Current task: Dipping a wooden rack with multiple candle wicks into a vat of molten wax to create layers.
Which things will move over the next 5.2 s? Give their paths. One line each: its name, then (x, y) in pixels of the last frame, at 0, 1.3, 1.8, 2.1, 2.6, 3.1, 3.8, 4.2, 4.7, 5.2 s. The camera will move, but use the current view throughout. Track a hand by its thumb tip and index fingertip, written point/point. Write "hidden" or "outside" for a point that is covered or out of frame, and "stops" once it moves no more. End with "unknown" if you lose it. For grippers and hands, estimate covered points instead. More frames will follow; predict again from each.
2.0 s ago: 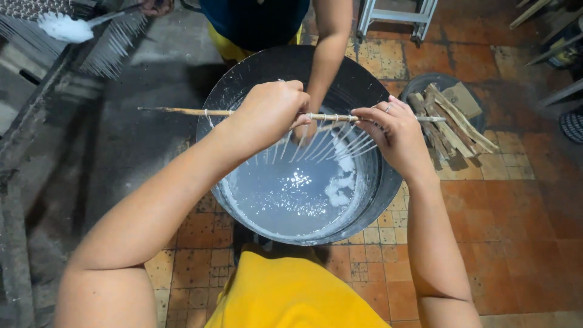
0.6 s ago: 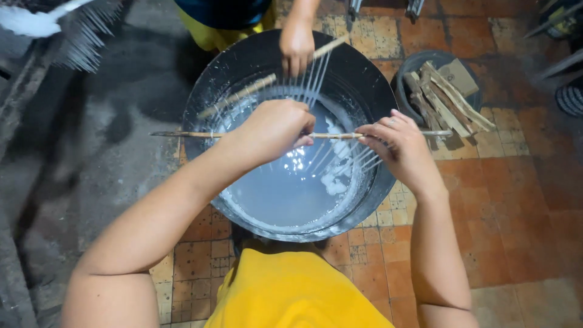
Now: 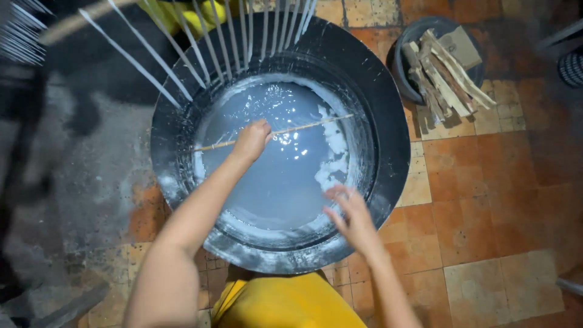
light wooden stick with candle wicks: (273, 133) (269, 134) (270, 141) (272, 176) (270, 200) (265, 201) (271, 207) (282, 195) (271, 156) (264, 171)
left hand: (270, 138)/(267, 137) (262, 140)/(260, 140) (277, 140)/(272, 137) (289, 178)/(282, 178) (293, 201)/(288, 203) (291, 205)/(287, 204) (304, 209)/(292, 205) (298, 195)/(291, 190) (264, 157)/(271, 154) (264, 172)/(269, 168)
right hand: (323, 210)/(324, 197) (303, 247)/(297, 234) (395, 153)/(396, 135) (409, 174)/(408, 166) (398, 197)/(397, 185) (391, 195)/(393, 187) (392, 207)/(393, 200) (388, 218)/(388, 205) (330, 240)/(325, 231) (314, 231)/(309, 227)

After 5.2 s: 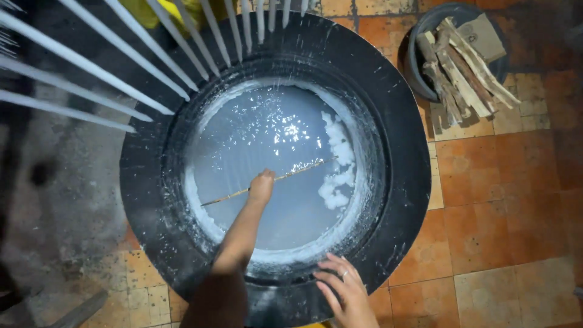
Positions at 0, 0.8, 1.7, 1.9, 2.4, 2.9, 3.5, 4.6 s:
light wooden stick with candle wicks: (264, 183) (264, 170) (289, 315) outside outside (297, 316) (263, 154) (256, 175)
left hand: (264, 184)/(270, 180) (265, 170)/(267, 170) (307, 301)/(298, 296) (306, 325)/(295, 325) outside (314, 307)/(303, 294) (270, 154)/(270, 152) (257, 171)/(258, 172)
right hand: (320, 282)/(314, 275) (316, 279)/(315, 273) (410, 326)/(415, 315) outside outside outside (344, 287)/(338, 269) (314, 322)/(305, 304)

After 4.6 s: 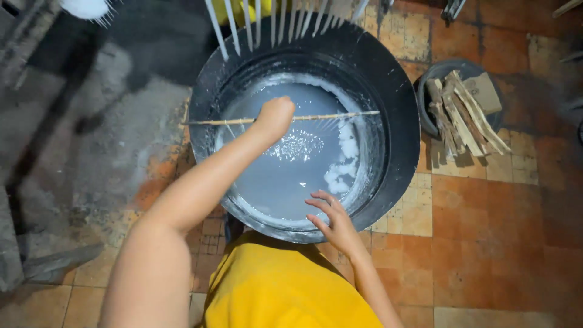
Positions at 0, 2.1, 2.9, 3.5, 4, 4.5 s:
light wooden stick with candle wicks: (282, 118) hidden outside outside outside outside
right hand: (308, 218)/(305, 203) (30, 187)/(37, 184) outside outside outside outside

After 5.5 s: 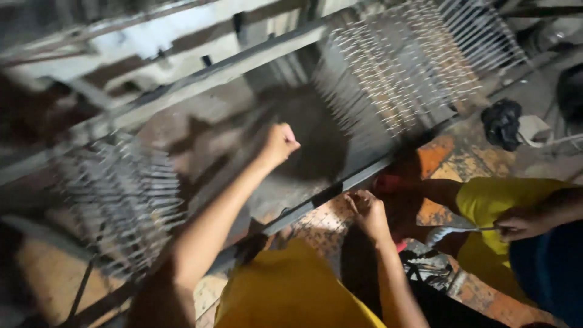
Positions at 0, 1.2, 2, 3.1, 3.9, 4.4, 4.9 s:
dark wooden stick with thin wicks: hidden (335, 102) outside outside outside outside outside
left hand: (296, 143)/(292, 141) (347, 122)/(340, 123) outside outside outside outside outside
right hand: (343, 198)/(347, 199) (380, 152)/(400, 136) outside outside outside outside outside

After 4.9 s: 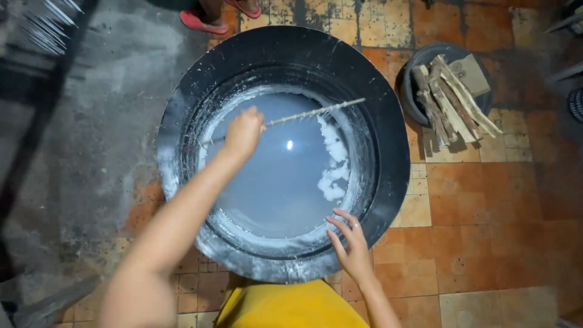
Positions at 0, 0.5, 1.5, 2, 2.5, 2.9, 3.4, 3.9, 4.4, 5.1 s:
dark wooden stick with thin wicks: (282, 120) (269, 165) (269, 161) (278, 169) (279, 158) (282, 162) (278, 159) (272, 164) (277, 157) (268, 141)
left hand: (263, 131)/(257, 128) (262, 171)/(262, 169) (262, 167)/(261, 168) (266, 172)/(268, 172) (267, 161)/(263, 156) (262, 173)/(258, 167) (264, 170)/(262, 159) (266, 169)/(262, 166) (271, 161)/(267, 159) (257, 144)/(255, 144)
right hand: (329, 232)/(326, 219) (311, 213)/(306, 204) (306, 211)/(301, 204) (303, 220)/(298, 212) (360, 163)/(359, 145) (361, 165)/(360, 156) (360, 159)/(361, 154) (387, 173)/(387, 158) (399, 168)/(397, 155) (353, 212)/(353, 198)

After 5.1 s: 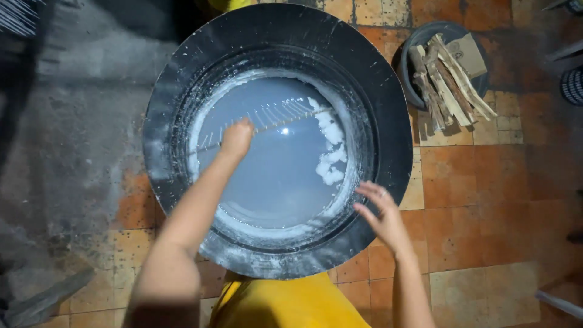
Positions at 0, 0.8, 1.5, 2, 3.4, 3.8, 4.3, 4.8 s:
dark wooden stick with thin wicks: (261, 129) (267, 162) (259, 130) (275, 163) (267, 200) (273, 198) (294, 225) (313, 211)
left hand: (250, 133)/(248, 133) (255, 166)/(261, 165) (252, 133)/(250, 131) (262, 170)/(258, 164) (298, 220)/(282, 200) (298, 209)/(281, 195) (307, 238)/(302, 233) (308, 213)/(300, 209)
right hand: (354, 206)/(354, 191) (312, 213)/(307, 202) (328, 214)/(326, 201) (398, 159)/(401, 136) (395, 185)/(400, 177) (394, 189)/(398, 181) (408, 222)/(410, 209) (415, 217)/(428, 231)

